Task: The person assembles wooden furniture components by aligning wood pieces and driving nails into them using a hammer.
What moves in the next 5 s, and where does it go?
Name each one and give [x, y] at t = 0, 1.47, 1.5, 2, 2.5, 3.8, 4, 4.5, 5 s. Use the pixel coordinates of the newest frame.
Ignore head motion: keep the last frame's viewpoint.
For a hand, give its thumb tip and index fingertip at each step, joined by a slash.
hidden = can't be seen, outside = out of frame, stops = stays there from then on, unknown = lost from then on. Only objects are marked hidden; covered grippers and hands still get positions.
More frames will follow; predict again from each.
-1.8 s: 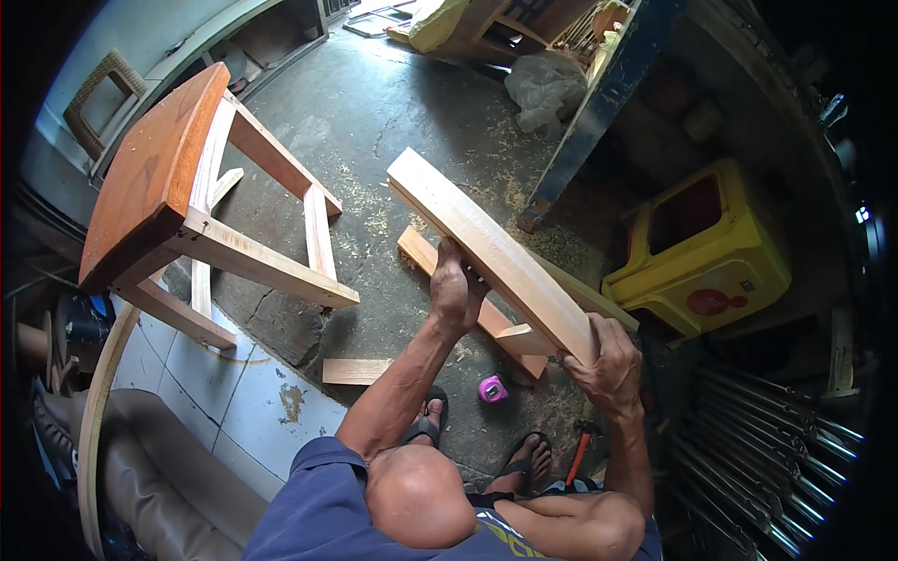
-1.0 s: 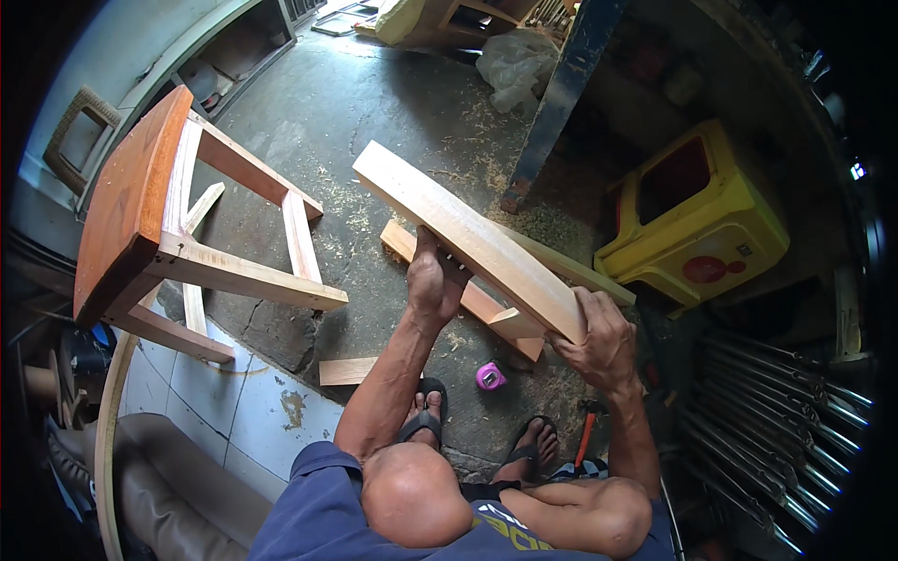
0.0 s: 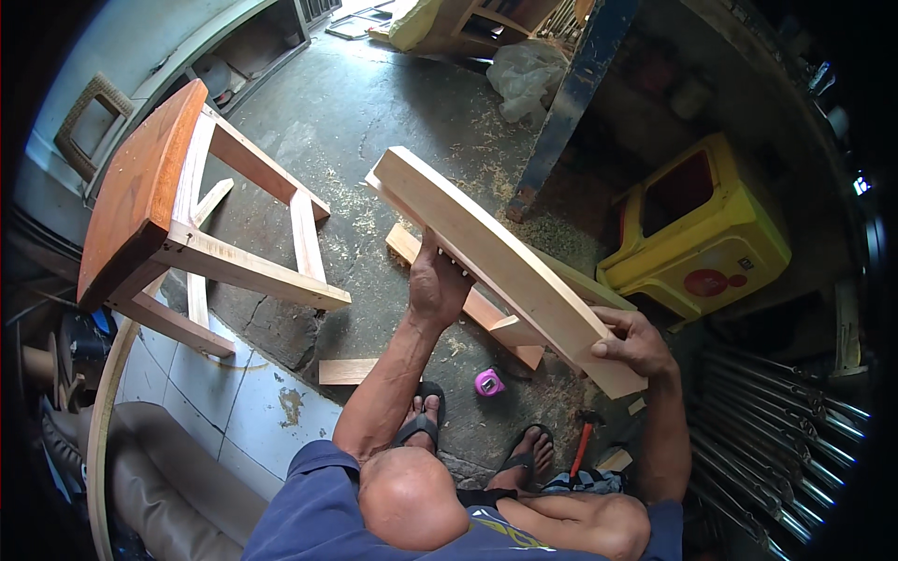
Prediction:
H-shaped wooden leg frame: [511, 330] [463, 374] [465, 374] [449, 369] [454, 367] [498, 347] [493, 344] stops
curved pale wooden leg: [508, 264] [481, 279] [483, 277] [488, 286] [501, 268] [491, 273] [468, 240] [499, 258] [477, 258]
left hand: [423, 227]/[459, 219] [354, 313]/[347, 311] [356, 314]/[348, 312] [357, 299]/[358, 308] [351, 296]/[357, 306] [372, 235]/[409, 213] [368, 226]/[404, 202] [355, 224]/[395, 195] [357, 225]/[406, 191]
right hand: [598, 347]/[577, 318] [528, 324]/[525, 305] [529, 324]/[527, 304] [515, 340]/[519, 323] [544, 328]/[543, 315] [587, 367]/[554, 307] [568, 349]/[559, 287] [585, 331]/[570, 289] [579, 321]/[558, 303]

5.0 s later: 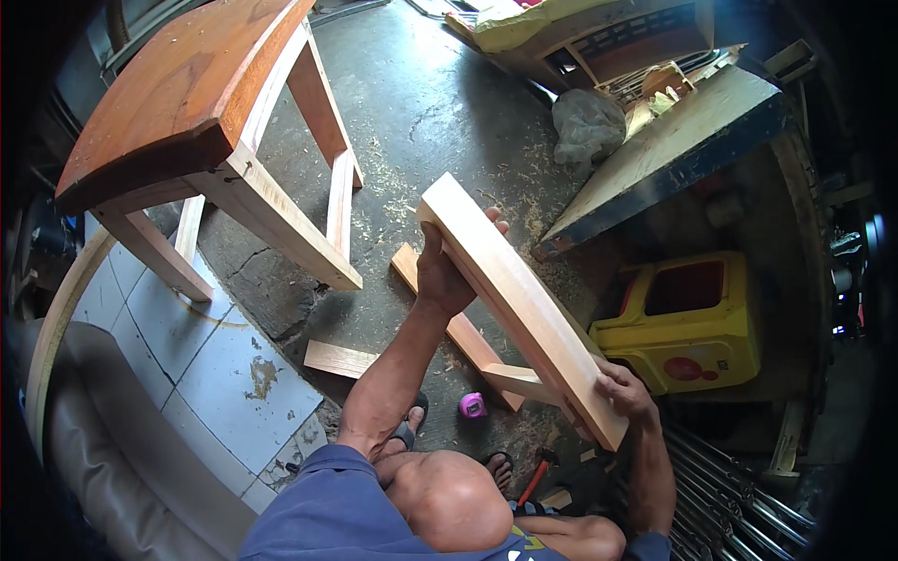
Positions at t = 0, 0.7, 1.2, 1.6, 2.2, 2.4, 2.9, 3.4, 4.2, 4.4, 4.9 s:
H-shaped wooden leg frame: [514, 379] [518, 378] [528, 373] [522, 367] [527, 369] [524, 368] [528, 368] [526, 367] [506, 346] [501, 341] [490, 339]
curved pale wooden leg: [526, 297] [532, 273] [551, 289] [528, 283] [534, 288] [530, 288] [531, 289] [526, 289] [510, 313] [514, 313] [543, 268]
left hand: [419, 220]/[475, 204] [447, 224]/[487, 211] [472, 253]/[520, 231] [449, 253]/[488, 232] [447, 252]/[487, 231] [445, 253]/[485, 230] [444, 252]/[482, 230] [436, 253]/[476, 232] [394, 255]/[450, 238] [395, 262]/[445, 244] [375, 301]/[416, 267]
right hand: [595, 380]/[573, 356] [582, 394]/[603, 356] [602, 406]/[616, 374] [588, 396]/[604, 360] [590, 404]/[607, 365] [588, 400]/[605, 365] [587, 400]/[605, 368] [584, 400]/[603, 368] [573, 410]/[598, 374] [577, 408]/[602, 371] [598, 365]/[616, 338]

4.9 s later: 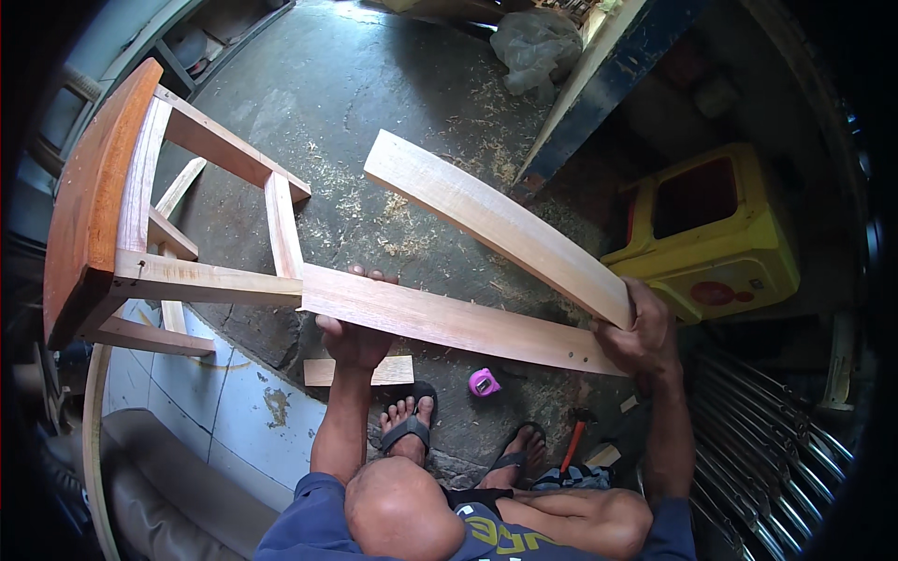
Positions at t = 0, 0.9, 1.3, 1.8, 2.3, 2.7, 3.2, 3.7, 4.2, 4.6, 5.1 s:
H-shaped wooden leg frame: [456, 323] [553, 268] [531, 284] [502, 273] [500, 272] [501, 263] [495, 290] [421, 247] [387, 229] [392, 239] [424, 273]
curved pale wooden leg: [505, 222] [645, 197] [573, 266] [645, 345] [619, 329] [591, 318] [598, 313] [627, 315] [621, 326] [610, 344] [621, 366]
left hand: [317, 321]/[357, 269] [494, 440]/[581, 326] [551, 439]/[596, 398] [549, 374]/[562, 339] [537, 381]/[545, 324] [541, 366]/[560, 316] [439, 292]/[478, 218] [207, 162]/[240, 137] [208, 177]/[250, 169] [246, 184]/[228, 183] [484, 229]/[487, 182]
right hand: [598, 320]/[615, 282] [592, 328]/[623, 299] [553, 327]/[572, 301] [585, 351]/[595, 324] [582, 338]/[621, 314] [555, 340]/[613, 320] [570, 338]/[625, 323] [609, 320]/[646, 297] [603, 322]/[639, 297] [586, 336]/[615, 306] [601, 367]/[636, 342]

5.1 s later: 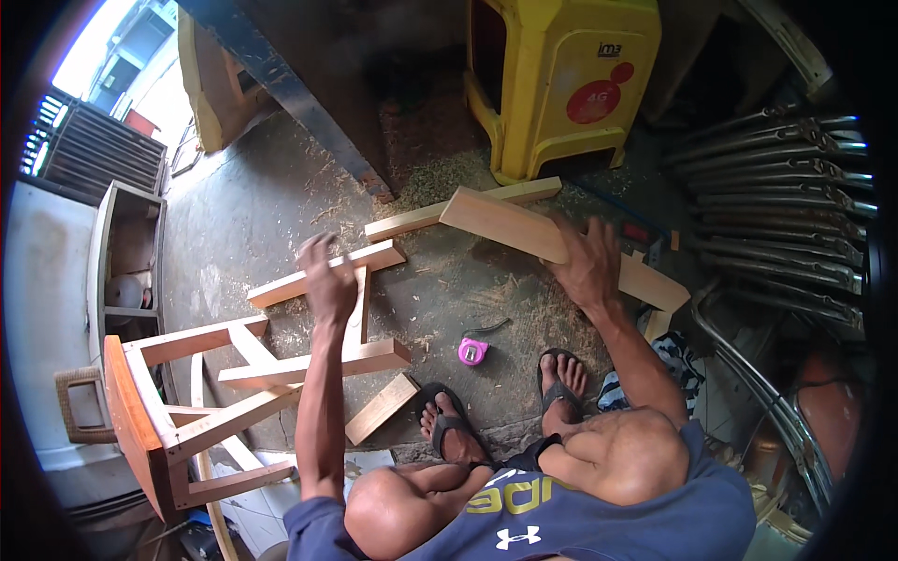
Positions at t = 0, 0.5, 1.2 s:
curved pale wooden leg: [564, 247] [592, 254] [547, 258]
pale wooden leg piece: [438, 213] [481, 224] [511, 285]
left hand: [358, 250]/[332, 219] [476, 236]/[474, 226] [520, 289]/[519, 279]
right hand: [549, 262]/[554, 215] [582, 268]/[583, 227] [535, 273]/[529, 232]

